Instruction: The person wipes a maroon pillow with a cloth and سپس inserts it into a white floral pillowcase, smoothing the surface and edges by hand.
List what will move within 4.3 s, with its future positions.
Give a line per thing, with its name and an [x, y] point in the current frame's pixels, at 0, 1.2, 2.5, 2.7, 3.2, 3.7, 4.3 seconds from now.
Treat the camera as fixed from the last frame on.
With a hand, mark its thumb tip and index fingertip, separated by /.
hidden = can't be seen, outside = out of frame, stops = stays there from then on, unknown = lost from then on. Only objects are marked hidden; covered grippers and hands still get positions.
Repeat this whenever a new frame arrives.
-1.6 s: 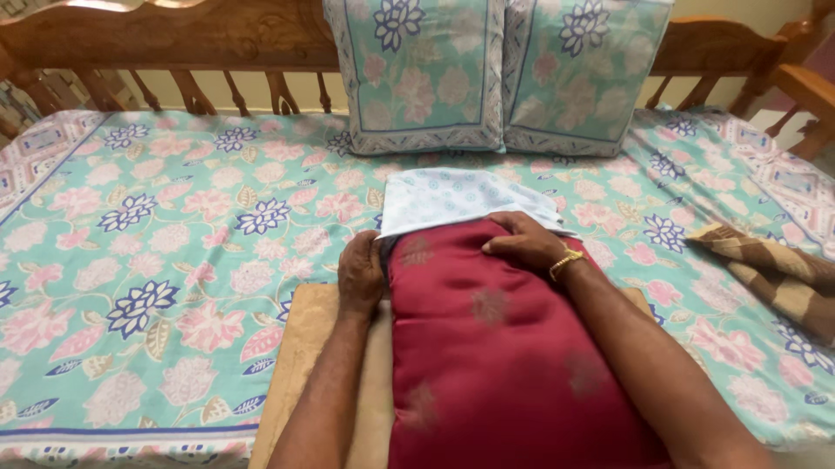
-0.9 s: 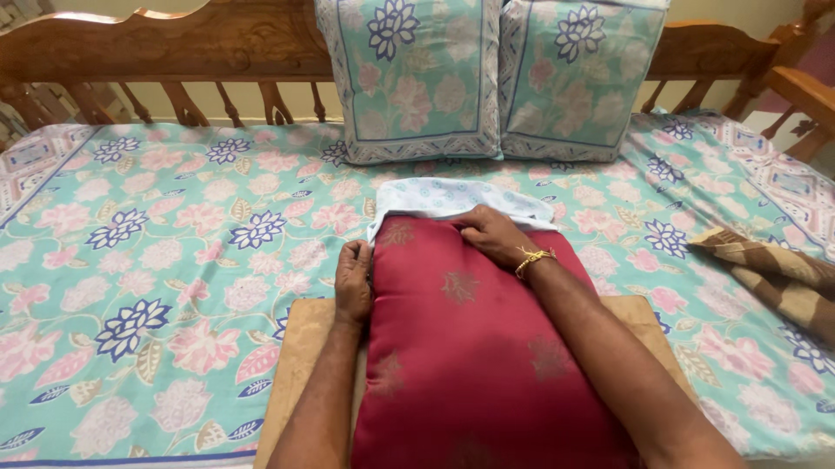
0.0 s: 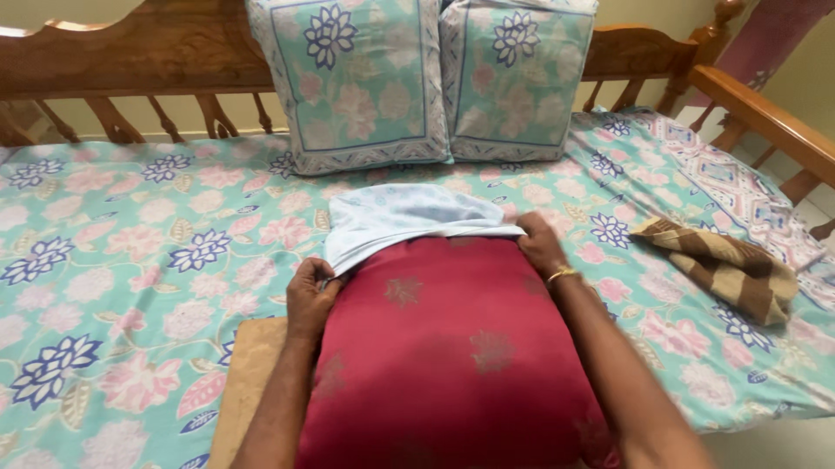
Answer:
maroon pillow: [446, 345] [438, 335] [448, 313] [455, 322] [440, 308] [420, 313] [435, 314]
white and teal floral pillowcase: [415, 219] [418, 210] [415, 203] [460, 207] [425, 205] [401, 204] [397, 228]
left hand: [343, 277]/[331, 274] [510, 236]/[499, 229] [467, 204]/[463, 203] [412, 228]/[398, 203] [329, 252]/[329, 254] [307, 244]/[320, 254] [372, 287]/[365, 296]
right hand: [523, 232]/[511, 214] [510, 225]/[501, 215] [500, 238]/[502, 217] [512, 255]/[512, 228] [381, 310]/[385, 241] [362, 259]/[386, 254] [394, 247]/[401, 237]

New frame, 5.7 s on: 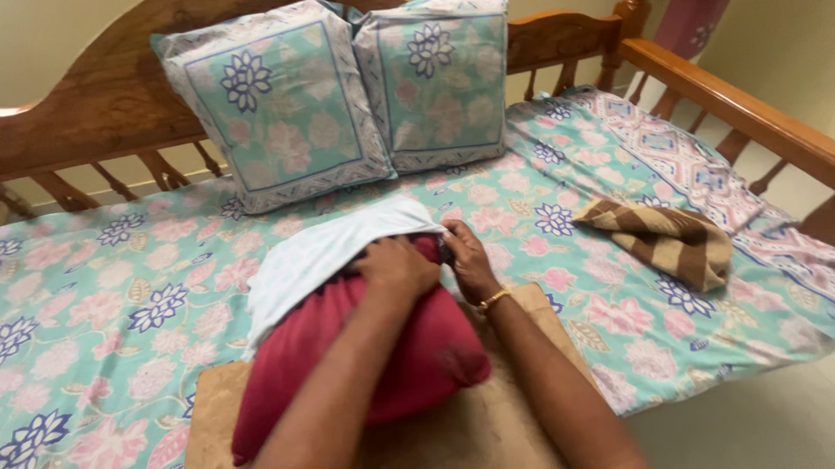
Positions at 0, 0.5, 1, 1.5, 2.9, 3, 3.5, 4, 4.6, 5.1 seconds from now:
maroon pillow: [359, 326] [328, 316] [361, 329] [357, 308] [346, 337] [348, 335] [341, 349] [322, 366] [311, 350] [340, 350]
white and teal floral pillowcase: [333, 250] [326, 232] [343, 268] [335, 258] [335, 276] [337, 274] [337, 281] [335, 301] [317, 312] [322, 309]
left hand: [436, 262]/[395, 232] [378, 223]/[369, 226] [265, 336]/[250, 320] [272, 334]/[285, 321] [231, 390]/[226, 385] [230, 389]/[217, 402] [450, 367]/[461, 344] [428, 374]/[436, 354] [261, 458]/[242, 442] [286, 462]/[279, 456]
right hand: [445, 235]/[438, 227] [413, 282]/[408, 257] [432, 322]/[449, 281] [339, 360]/[298, 303] [379, 430]/[372, 404] [395, 425]/[393, 409] [436, 425]/[436, 402] [439, 400]/[437, 386] [422, 351]/[427, 350] [293, 429]/[217, 396]

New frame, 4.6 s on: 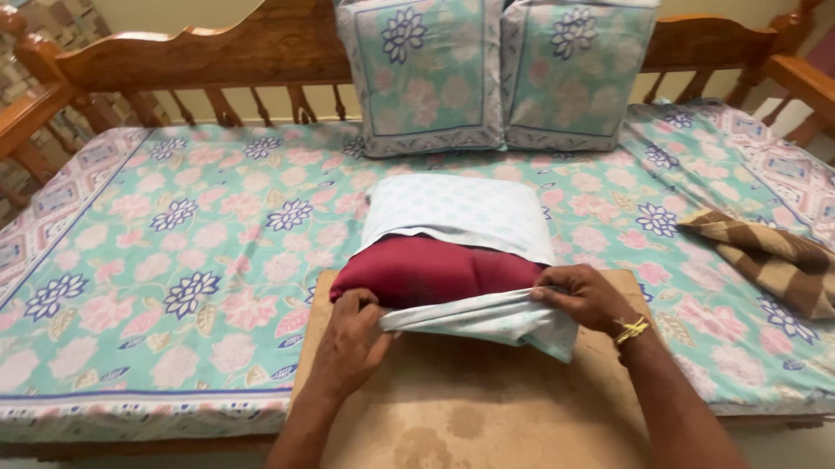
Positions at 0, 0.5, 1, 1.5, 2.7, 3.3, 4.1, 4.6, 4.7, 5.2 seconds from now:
maroon pillow: [444, 264] [465, 273] [470, 270] [480, 271] hidden hidden hidden hidden hidden hidden
white and teal floral pillowcase: [457, 234] [458, 235] [457, 233] [462, 249] [475, 261] [480, 259] [477, 264] [486, 255] [478, 223] [480, 321]
left hand: [393, 333]/[382, 315] [398, 350]/[392, 344] [383, 319]/[380, 307] [387, 285]/[387, 276] [397, 293]/[388, 292] [440, 279]/[427, 279] [414, 275]/[405, 274] [393, 279]/[395, 245] [388, 250]/[376, 221] [373, 249]/[378, 262]
right hand: [534, 295]/[536, 297] [416, 322]/[367, 276] [438, 320]/[400, 284] [536, 304]/[541, 306] [570, 253]/[566, 252] [566, 257]/[563, 258] [573, 243]/[566, 251] [565, 252]/[566, 221] [585, 233]/[578, 214] [565, 243]/[574, 266]

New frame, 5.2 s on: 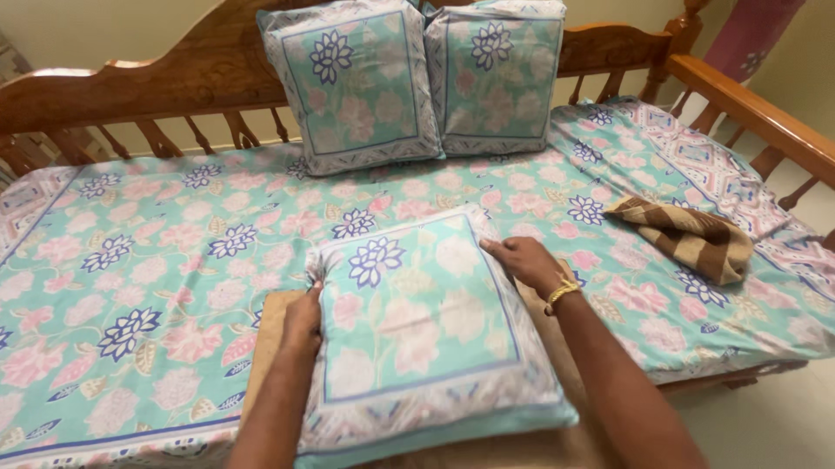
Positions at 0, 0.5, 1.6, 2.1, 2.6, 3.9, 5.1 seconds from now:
white and teal floral pillowcase: [420, 326] [420, 324] [434, 325] [431, 329] [431, 321] [414, 305] [410, 284]
brown striped cloth: [686, 236] [686, 236] [647, 221] [427, 264] [395, 262] [512, 246] [572, 312]
left hand: [310, 270]/[318, 283] [339, 275]/[307, 273] [392, 288]/[342, 260] [345, 295]/[308, 280] [338, 290]/[332, 273] [407, 384]/[383, 300] [297, 365]/[236, 354]
right hand: [486, 241]/[499, 261] [404, 408]/[390, 329] [671, 202]/[668, 202] [414, 313]/[395, 266] [335, 282]/[334, 281] [507, 235]/[506, 229] [560, 285]/[567, 290]

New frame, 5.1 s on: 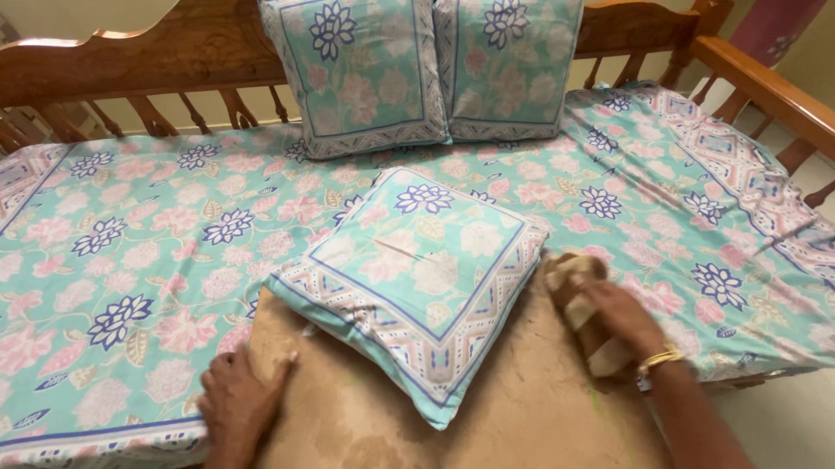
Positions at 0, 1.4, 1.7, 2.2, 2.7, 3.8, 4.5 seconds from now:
white and teal floral pillowcase: [415, 276] [429, 273] [430, 271] [435, 268] [429, 271] [379, 319] [417, 298]
brown striped cloth: [587, 310] [486, 265] [420, 264] [332, 237] [435, 329] [498, 405] [528, 328]
left hand: [296, 360]/[235, 348] [380, 321]/[343, 277] [376, 324]/[355, 288] [375, 323]/[358, 287] [366, 319]/[354, 291] [323, 285]/[308, 267] [312, 270]/[298, 251]
right hand: [575, 280]/[582, 285] [442, 279]/[442, 251] [427, 220]/[432, 209] [324, 251]/[297, 248] [476, 312]/[432, 306] [510, 389]/[495, 373] [536, 367]/[528, 330]

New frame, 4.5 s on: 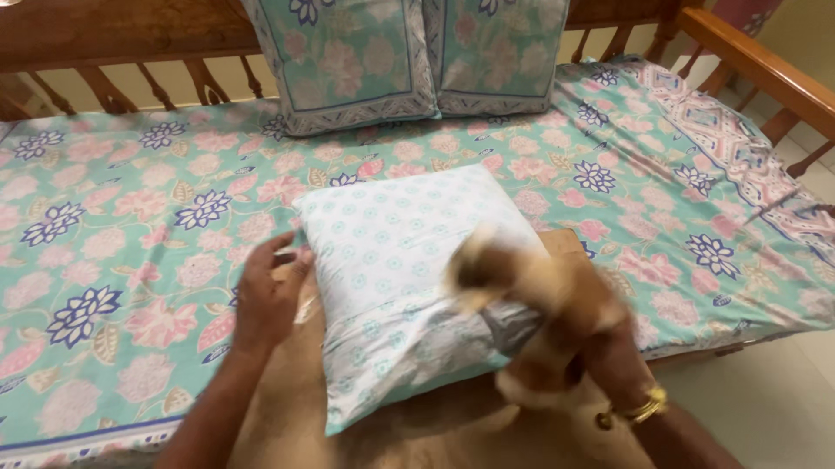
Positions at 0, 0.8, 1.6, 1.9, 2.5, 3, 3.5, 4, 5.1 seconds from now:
white and teal floral pillowcase: [417, 284] [429, 289] [433, 287] [438, 287] [420, 294] [451, 276] [452, 266] [459, 263] [432, 277]
brown striped cloth: [535, 310] [568, 258] [375, 208] [360, 206] [389, 235] [581, 236] [560, 218] [575, 227] [575, 227]
left hand: [301, 258]/[284, 238] [408, 360]/[354, 281] [410, 360]/[332, 284] [406, 357]/[360, 285] [393, 359]/[357, 283] [388, 338]/[381, 264] [450, 301]/[434, 280] [509, 277]/[497, 269] [320, 330]/[333, 337]
right hand: [545, 349]/[534, 312] [561, 255]/[550, 240] [351, 224]/[306, 203] [327, 229]/[322, 224] [375, 259]/[346, 248] [568, 201]/[552, 187] [548, 204]/[548, 182] [544, 295]/[543, 283] [517, 256]/[528, 261]

